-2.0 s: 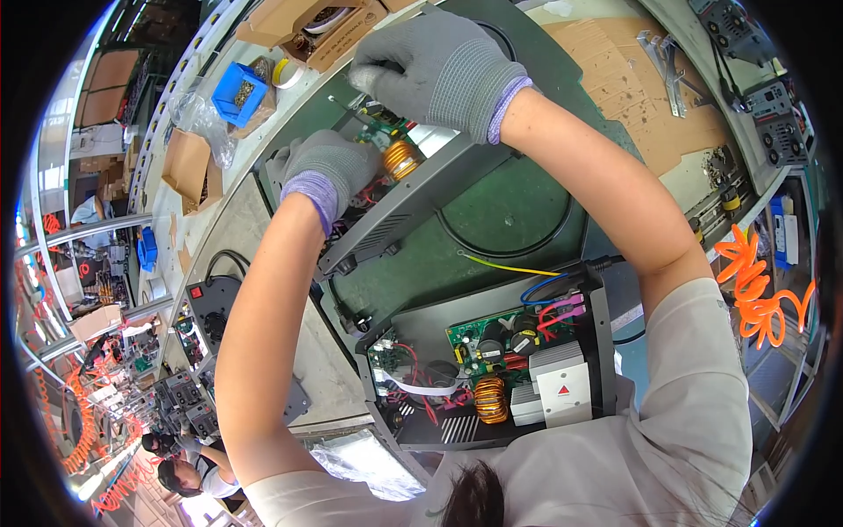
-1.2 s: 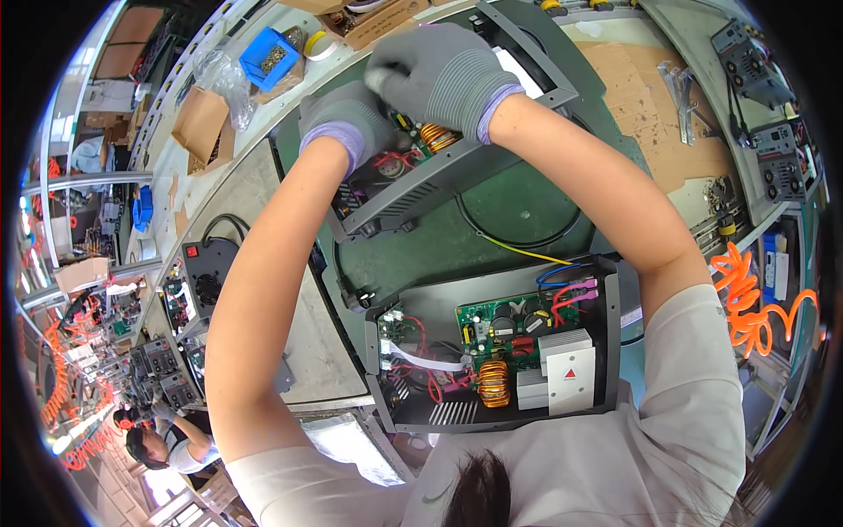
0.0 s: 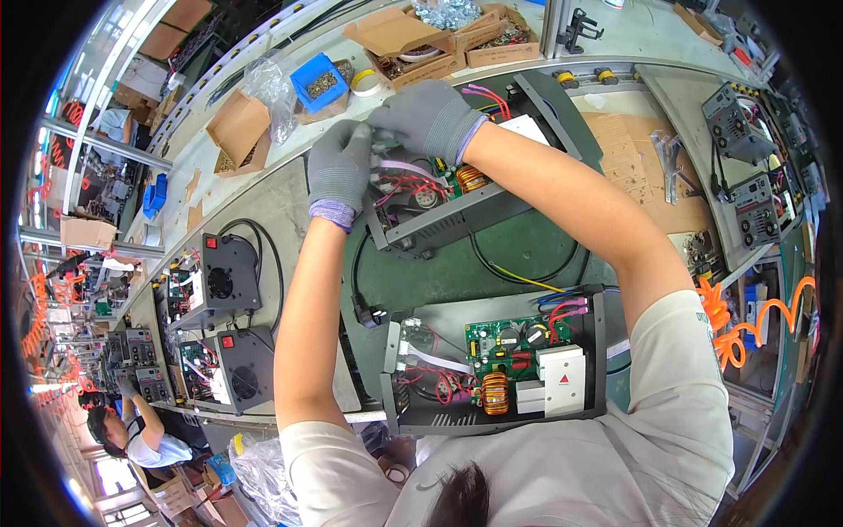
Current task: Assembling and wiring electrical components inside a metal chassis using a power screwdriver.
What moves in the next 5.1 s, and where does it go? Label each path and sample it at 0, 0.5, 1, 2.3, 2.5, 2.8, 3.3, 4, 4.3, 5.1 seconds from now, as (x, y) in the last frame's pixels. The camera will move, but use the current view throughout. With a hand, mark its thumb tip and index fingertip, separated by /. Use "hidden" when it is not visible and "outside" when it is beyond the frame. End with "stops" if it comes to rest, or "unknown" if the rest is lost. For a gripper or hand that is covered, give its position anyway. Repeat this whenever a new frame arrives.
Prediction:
open dark metal chassis with circuit board and wires: (472, 178) (470, 185) (472, 180) (467, 181) (474, 179) (477, 175) (496, 226) (498, 227) (495, 220) (497, 228)
left hand: (358, 129)/(364, 133) (355, 144)/(356, 136) (359, 143)/(363, 132) (364, 123)/(381, 129) (372, 125)/(388, 135) (381, 125)/(399, 139) (466, 157)/(466, 137) (462, 124)/(467, 112) (474, 146)/(474, 123) (500, 151)/(488, 123)
right hand: (385, 132)/(373, 122) (386, 145)/(391, 141) (387, 141)/(390, 135) (392, 132)/(401, 128) (403, 80)/(414, 79) (499, 66)/(510, 67) (573, 117)/(567, 113) (538, 127)/(537, 119) (536, 112)/(538, 102) (539, 145)/(535, 136)

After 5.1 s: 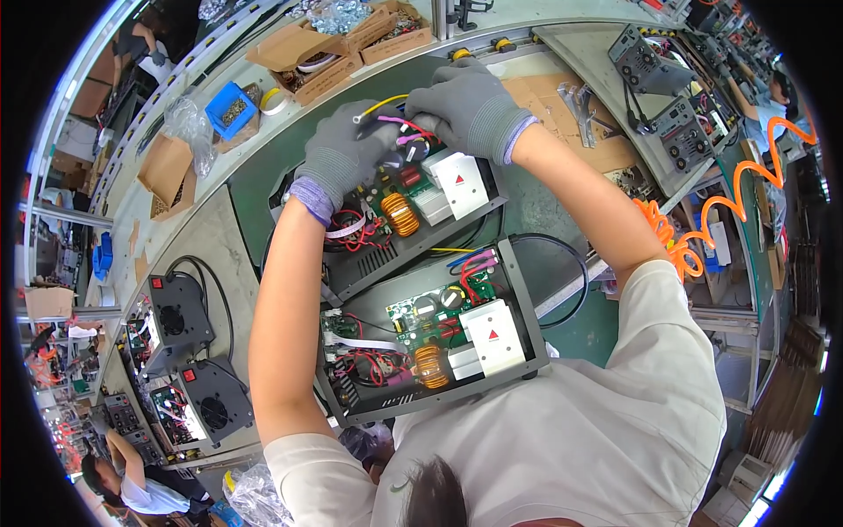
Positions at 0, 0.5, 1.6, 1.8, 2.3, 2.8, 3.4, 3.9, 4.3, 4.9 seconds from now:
left hand: (389, 132)/(375, 110) (388, 131)/(380, 108) (377, 148)/(381, 112) (376, 149)/(381, 114) (369, 126)/(362, 112) (355, 113)/(362, 98) (397, 89)/(398, 80) (428, 118)/(427, 112) (433, 119)/(430, 109) (437, 108)/(437, 105)
right hand: (422, 116)/(417, 109) (415, 120)/(417, 113) (434, 131)/(441, 124) (434, 131)/(438, 125) (408, 117)/(406, 102) (410, 109)/(406, 96) (449, 132)/(449, 120) (455, 143)/(455, 127) stops

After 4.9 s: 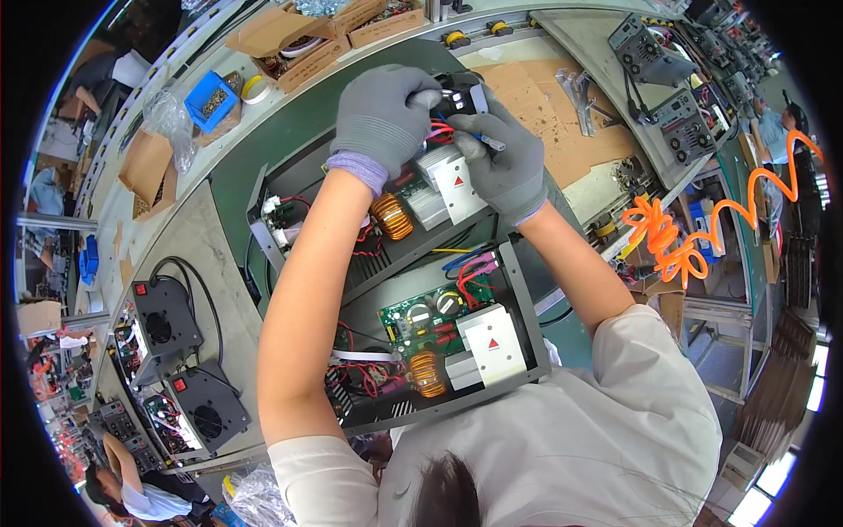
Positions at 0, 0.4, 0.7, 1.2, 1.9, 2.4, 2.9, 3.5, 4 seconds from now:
left hand: (433, 94)/(432, 90) (437, 107)/(432, 100) (435, 107)/(431, 99) (431, 113)/(427, 109) (432, 104)/(440, 92) (462, 106)/(463, 92) (431, 105)/(424, 93) stops
right hand: (453, 137)/(455, 121) (452, 141)/(457, 124) (452, 142)/(457, 123) (454, 141)/(457, 125) (452, 132)/(454, 114) (446, 128)/(450, 102) (461, 114)/(481, 96) (465, 110)/(482, 94) (464, 112)/(474, 100)

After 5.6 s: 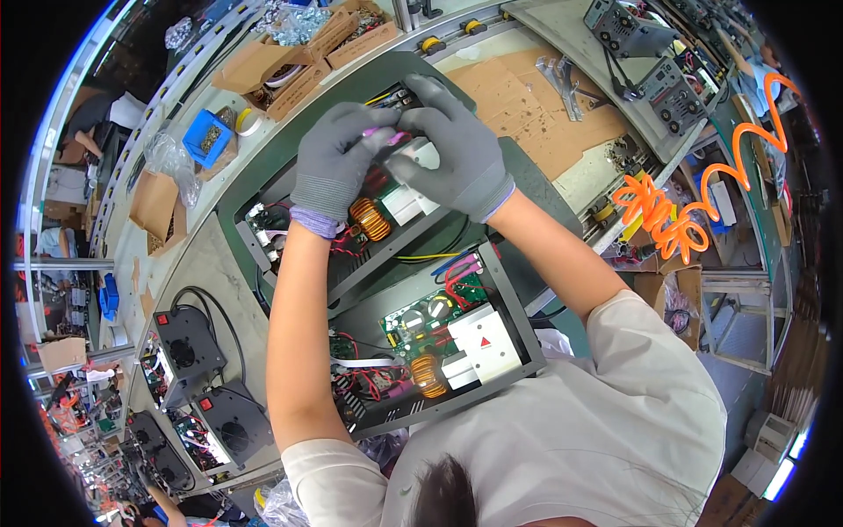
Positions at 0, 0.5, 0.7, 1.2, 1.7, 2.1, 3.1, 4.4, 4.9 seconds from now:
left hand: (384, 134)/(387, 114) (383, 149)/(392, 122) (382, 153)/(393, 123) (407, 108)/(397, 99) (398, 109)/(397, 102) (399, 107)/(397, 101) (436, 126)/(436, 107) (385, 118)/(378, 106) (394, 114)/(384, 108)
right hand: (412, 141)/(413, 121) (402, 137)/(407, 117) (405, 135)/(410, 115) (443, 126)/(447, 108) (440, 124)/(446, 105) (438, 126)/(445, 107) (433, 124)/(445, 106) (419, 118)/(427, 87) (426, 116)/(429, 87)

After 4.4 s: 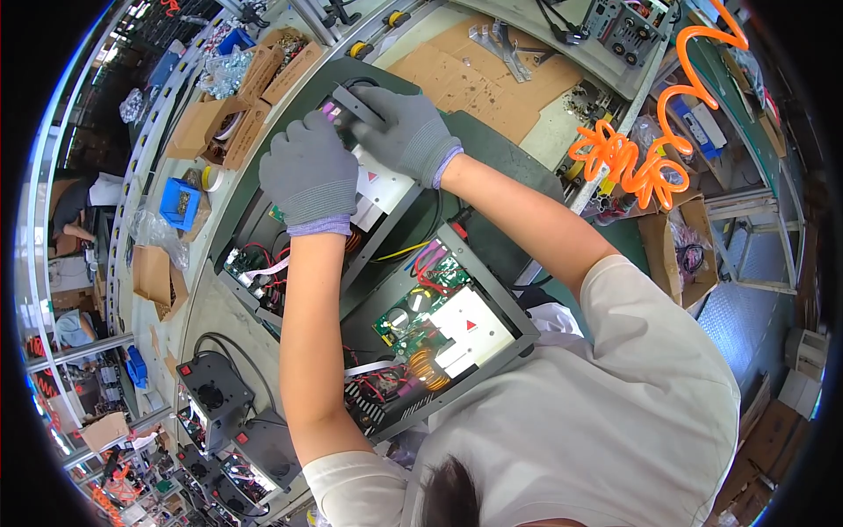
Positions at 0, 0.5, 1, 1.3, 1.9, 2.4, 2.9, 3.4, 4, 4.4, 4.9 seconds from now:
open dark metal chassis with circuit board and wires: (323, 211) (324, 210) (314, 214) (306, 188) (301, 183) (299, 180) (319, 168) stops
long silver metal bracket: hidden hidden hidden hidden (497, 54) (496, 53) (403, 22) (308, 225) (325, 266) (297, 246) (268, 368)
green work pallet: (370, 271) (370, 271) (370, 271) (370, 271) (370, 271) (370, 271) (385, 242) (389, 219) (401, 194) stops
left hand: (325, 139)/(316, 130) (331, 133)/(320, 130) (318, 111)/(309, 111) (286, 154)/(262, 133) (286, 245)/(267, 221) (288, 244)/(267, 219) (336, 352)/(313, 340) (373, 325)/(330, 318) (351, 351)/(350, 349) (328, 368)/(325, 363) (295, 368)/(314, 339)
right hand: (355, 129)/(356, 96) (360, 125)/(358, 96) (345, 118)/(347, 99) (368, 77)/(378, 72) (522, 82)/(526, 77) (513, 65)/(515, 68) (455, 52)/(436, 56) (349, 201)/(345, 197) (358, 225)/(344, 222) (341, 219)/(333, 213) (340, 360)/(324, 348)

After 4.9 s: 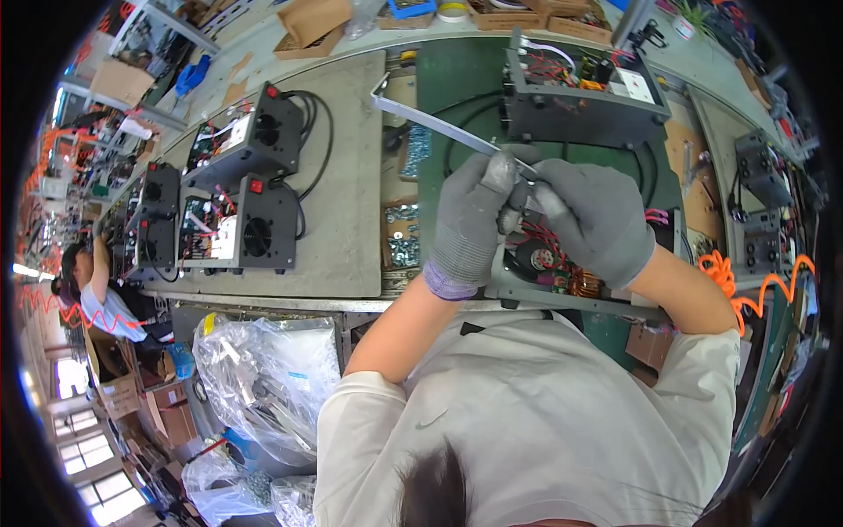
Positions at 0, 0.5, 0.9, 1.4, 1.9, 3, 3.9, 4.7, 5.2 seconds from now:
long silver metal bracket: (461, 136) (481, 158) (485, 160) (490, 156) (497, 169) (582, 243) (584, 257) (581, 257) (577, 256)
small silver bolt: hidden hidden (544, 182) (546, 179) (547, 177) (615, 180) (623, 188) (611, 193) (615, 196)
left hand: (505, 159)/(531, 162) (521, 164)/(543, 174) (535, 165)/(549, 168) (516, 155)/(535, 173) (530, 164)/(540, 166) (571, 277)/(567, 280) (577, 282)/(571, 278) (576, 284)/(570, 274) (570, 280)/(565, 277)
right hand: (543, 195)/(538, 174) (547, 199)/(550, 174) (554, 195)/(554, 169) (541, 197)/(546, 181) (558, 191)/(557, 172) (630, 192)/(586, 168) (637, 198)/(596, 171) (627, 212)/(582, 181) (633, 207)/(586, 178)

